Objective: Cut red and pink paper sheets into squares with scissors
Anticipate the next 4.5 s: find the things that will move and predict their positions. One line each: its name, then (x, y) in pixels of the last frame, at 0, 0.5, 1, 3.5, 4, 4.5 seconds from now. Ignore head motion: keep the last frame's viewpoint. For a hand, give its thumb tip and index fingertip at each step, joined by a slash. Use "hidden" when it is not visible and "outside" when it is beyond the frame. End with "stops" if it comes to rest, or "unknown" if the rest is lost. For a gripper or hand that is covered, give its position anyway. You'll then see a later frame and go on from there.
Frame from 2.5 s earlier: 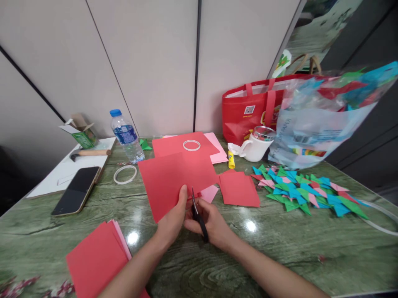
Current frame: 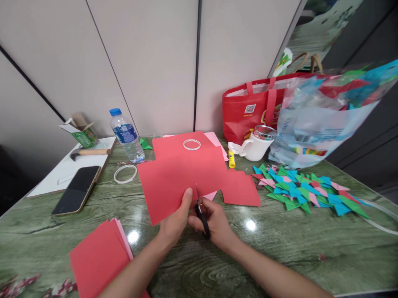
right hand: (186, 224)/(190, 211) (185, 224)/(193, 212) (185, 222)/(190, 211) (188, 216)/(196, 213) (188, 213)/(197, 214) (188, 210)/(195, 212)

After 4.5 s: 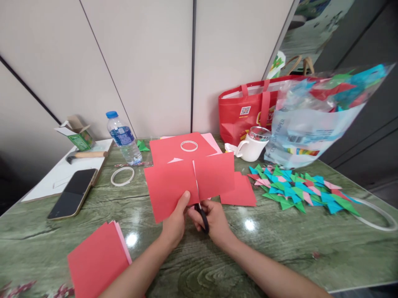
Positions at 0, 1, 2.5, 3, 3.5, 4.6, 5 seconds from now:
black-handled scissors: (200, 209) (221, 194) (231, 193) (219, 193) (226, 190) (195, 216) (196, 216)
red paper sheet: (185, 183) (173, 181) (185, 185) (188, 181) (186, 174) (178, 178) (173, 179)
left hand: (189, 193)/(193, 198) (188, 186)/(192, 188) (172, 179)/(171, 175) (172, 177)/(182, 176) (184, 184)/(178, 172) (184, 187)/(185, 191) (182, 188)/(183, 189)
right hand: (185, 212)/(192, 214) (213, 188)/(211, 188) (222, 184)/(233, 174) (208, 188)/(213, 180) (217, 183)/(226, 172) (183, 229)/(186, 213) (183, 232)/(186, 213)

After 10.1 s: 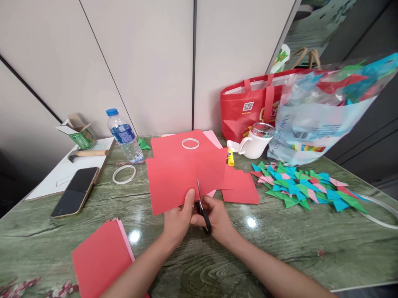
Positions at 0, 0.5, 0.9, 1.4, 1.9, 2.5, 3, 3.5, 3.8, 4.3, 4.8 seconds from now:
black-handled scissors: (202, 208) (203, 208) (203, 208) (203, 208) (197, 225) (215, 189) (222, 189) (213, 198) (195, 217) (198, 214) (198, 214)
red paper sheet: (185, 178) (186, 179) (186, 179) (186, 180) (183, 197) (179, 222) (182, 191) (187, 171) (166, 166) (176, 176) (178, 176)
right hand: (188, 224)/(192, 208) (189, 225)/(198, 212) (189, 224)/(198, 212) (190, 222)/(197, 212) (194, 242)/(183, 228) (218, 177)/(206, 184) (210, 185)/(210, 181) (206, 188)/(205, 188) (183, 228)/(181, 214) (187, 222)/(184, 212) (187, 224)/(186, 214)

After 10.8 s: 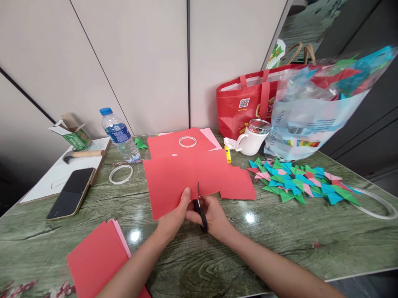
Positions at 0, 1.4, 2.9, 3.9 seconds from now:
left hand: (186, 189)/(180, 182) (185, 189)/(184, 186) (189, 191)/(190, 200) unknown
right hand: (183, 218)/(190, 208) (184, 213)/(187, 207) (185, 210)/(193, 208) (186, 208)/(191, 209)

